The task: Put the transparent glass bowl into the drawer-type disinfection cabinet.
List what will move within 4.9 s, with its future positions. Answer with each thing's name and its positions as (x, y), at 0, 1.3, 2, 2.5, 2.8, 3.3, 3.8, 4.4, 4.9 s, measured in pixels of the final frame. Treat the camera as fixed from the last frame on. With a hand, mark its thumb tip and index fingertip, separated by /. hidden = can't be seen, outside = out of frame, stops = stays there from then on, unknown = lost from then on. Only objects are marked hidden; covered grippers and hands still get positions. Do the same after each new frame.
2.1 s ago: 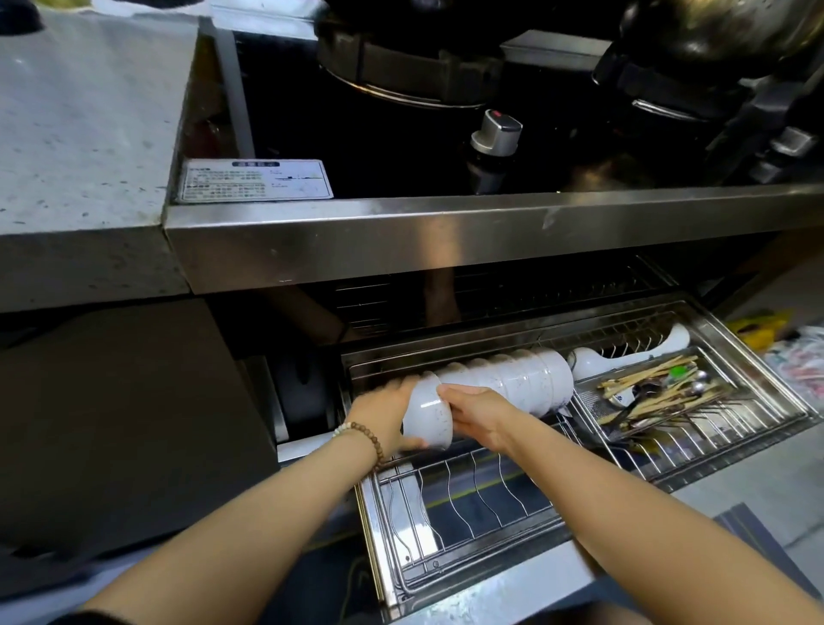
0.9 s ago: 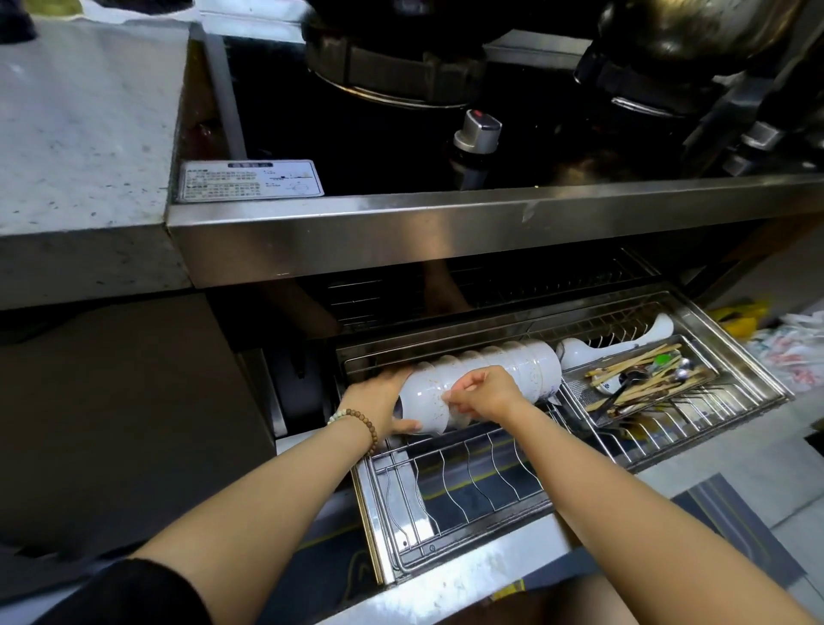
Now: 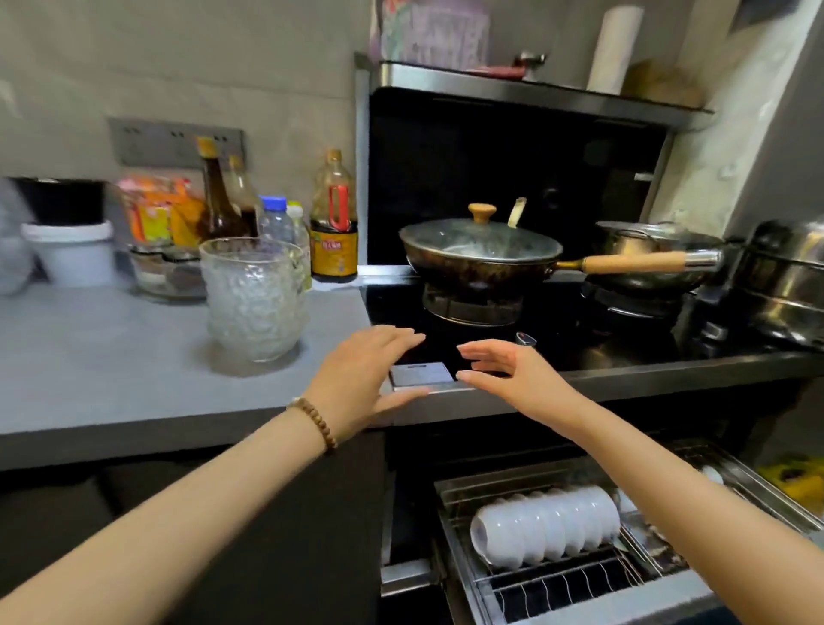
faceted clear glass bowl: (254, 268) (244, 235) (504, 377) (535, 522) (505, 519) (503, 553) (507, 599) (506, 603) (506, 590)
left hand: (430, 388)/(424, 332) (256, 249)/(232, 255) (497, 360)/(477, 361) (523, 481)/(502, 468) (464, 487)/(468, 489) (499, 609)/(463, 514) (493, 624)/(464, 521) outside/(464, 523) (493, 581)/(483, 527)
right hand: (457, 375)/(454, 347) (272, 261)/(292, 253) (515, 396)/(504, 392) (539, 516)/(530, 517) (506, 502)/(499, 507) (503, 529)/(497, 532) (499, 573)/(494, 578) (498, 583)/(505, 586) (521, 519)/(515, 505)

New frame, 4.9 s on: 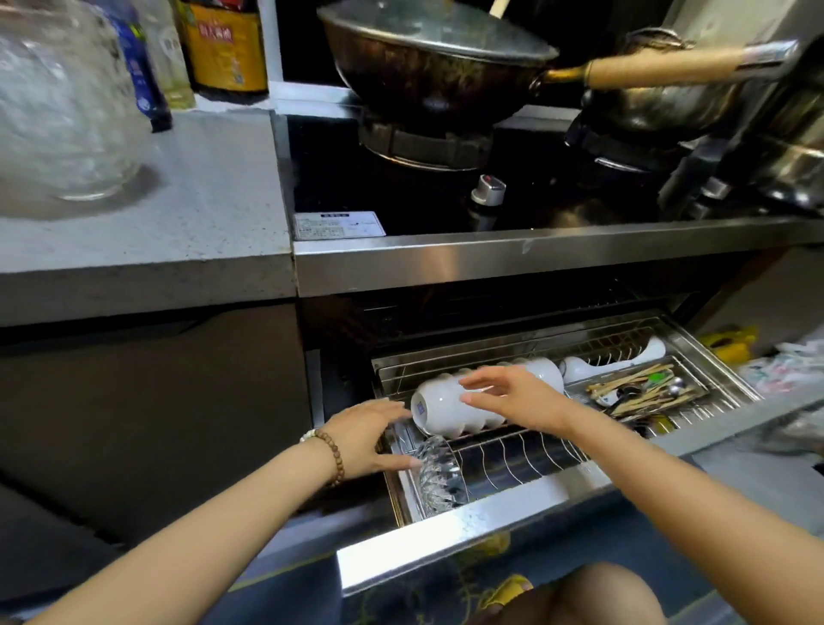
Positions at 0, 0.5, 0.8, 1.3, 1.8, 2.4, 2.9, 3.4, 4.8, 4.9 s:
faceted clear glass bowl: (54, 64) (54, 64) (54, 64) (36, 53) outside (476, 277) (508, 401) (493, 443) (470, 470) (467, 469)
left hand: (423, 463)/(418, 406) (238, 224)/(258, 96) outside outside outside (471, 223)/(461, 237) (462, 396)/(448, 357) (445, 487)/(430, 403) (456, 486)/(432, 402) (456, 486)/(432, 403)
right hand: (460, 399)/(455, 383) (328, 204)/(324, 138) (93, 84)/(108, 3) (12, 33)/(45, 44) outside (495, 262)/(478, 274) (516, 373)/(502, 381) (492, 411)/(484, 415) (464, 446)/(474, 447) (465, 446)/(475, 439)

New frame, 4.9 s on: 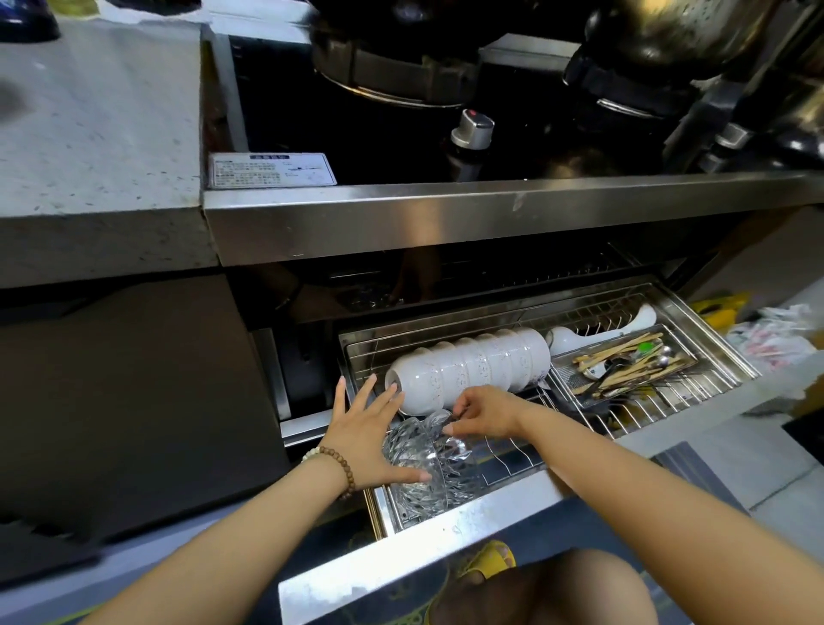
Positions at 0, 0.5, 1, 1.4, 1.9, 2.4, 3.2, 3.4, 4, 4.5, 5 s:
faceted clear glass bowl: outside outside outside outside outside outside (539, 386) (518, 391) (492, 424) (473, 447) (475, 447)
left hand: (431, 477)/(406, 382) (412, 374)/(410, 295) outside outside outside unknown
right hand: (442, 430)/(453, 421) (472, 326)/(469, 278) (54, 22)/outside outside outside unknown

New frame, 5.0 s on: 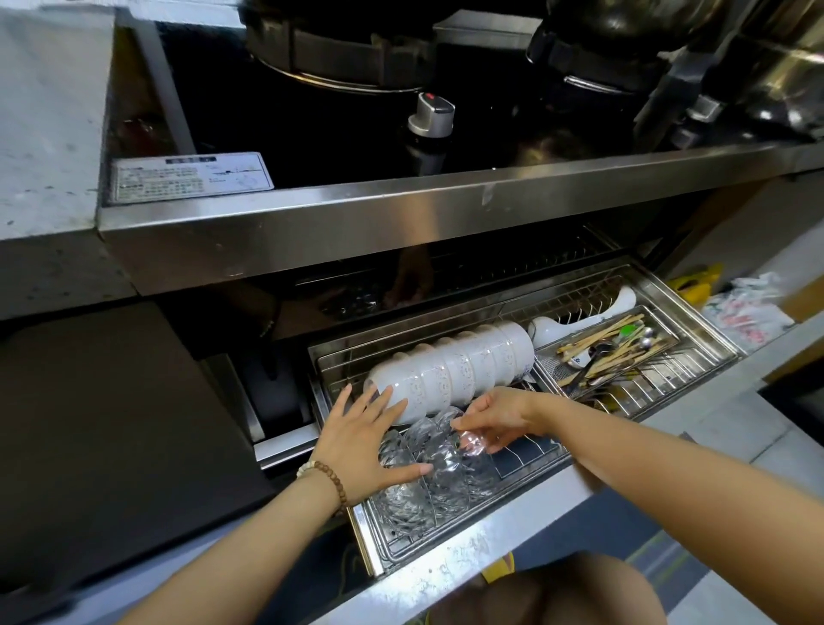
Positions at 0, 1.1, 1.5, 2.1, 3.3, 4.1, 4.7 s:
faceted clear glass bowl: outside outside outside outside (543, 296) (509, 407) (488, 441)
left hand: (430, 467)/(406, 390) (134, 84)/outside unknown
right hand: (452, 424)/(464, 436) (224, 158)/outside outside outside (586, 278)/(550, 276) (503, 370)/(501, 379) (474, 406)/(470, 416)

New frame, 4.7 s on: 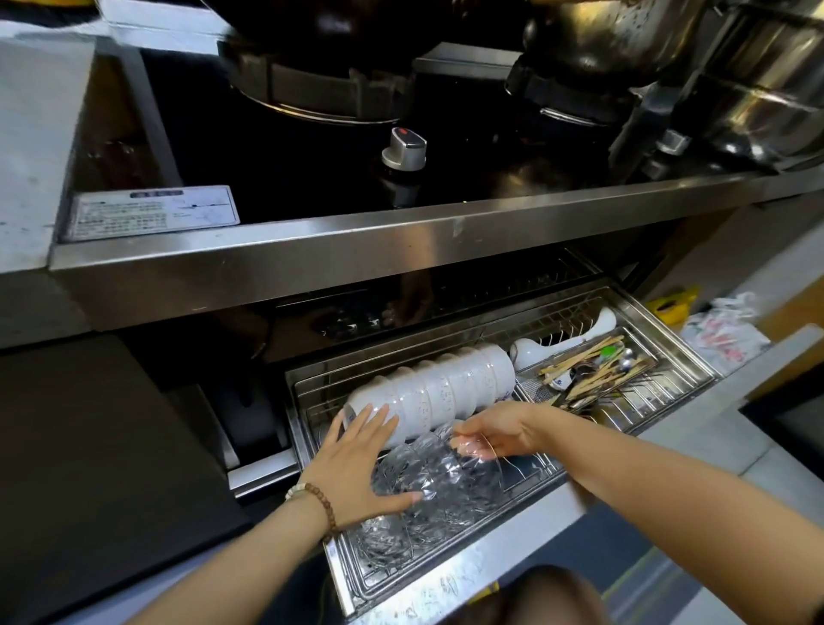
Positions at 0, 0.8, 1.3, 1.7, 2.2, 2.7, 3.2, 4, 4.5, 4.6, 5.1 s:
faceted clear glass bowl: outside outside outside outside outside outside outside (551, 363) (513, 413) (510, 417) (506, 449)
left hand: (421, 495)/(396, 406) (422, 496)/(401, 411) (420, 368)/(422, 254) unknown
right hand: (453, 430)/(450, 440) (456, 420)/(467, 426) (451, 297)/(444, 245) outside outside outside unknown

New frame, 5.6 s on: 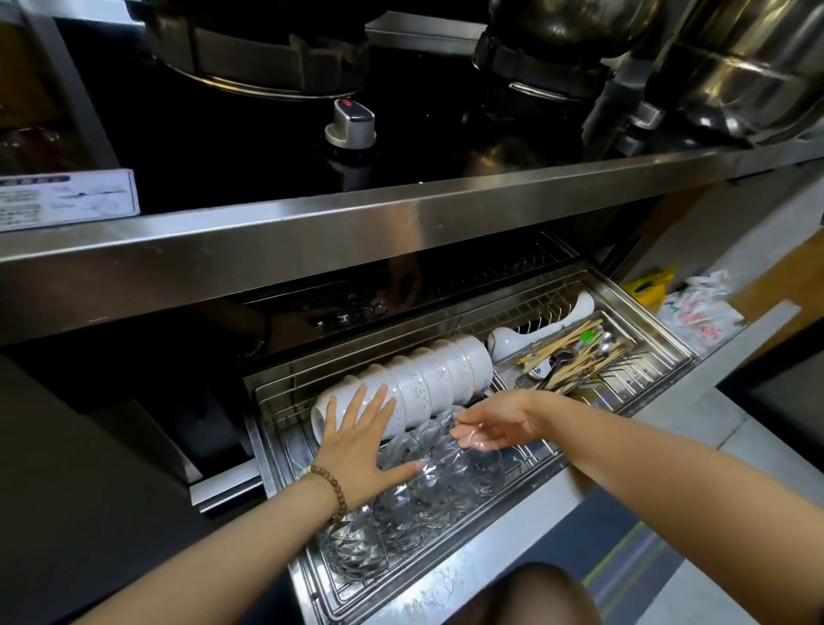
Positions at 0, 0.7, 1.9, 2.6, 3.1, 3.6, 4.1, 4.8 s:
clear glass bowl: hidden hidden hidden hidden hidden (580, 264) (551, 364) (515, 417)
right hand: (454, 418)/(452, 431) (463, 399)/(469, 389) outside outside unknown

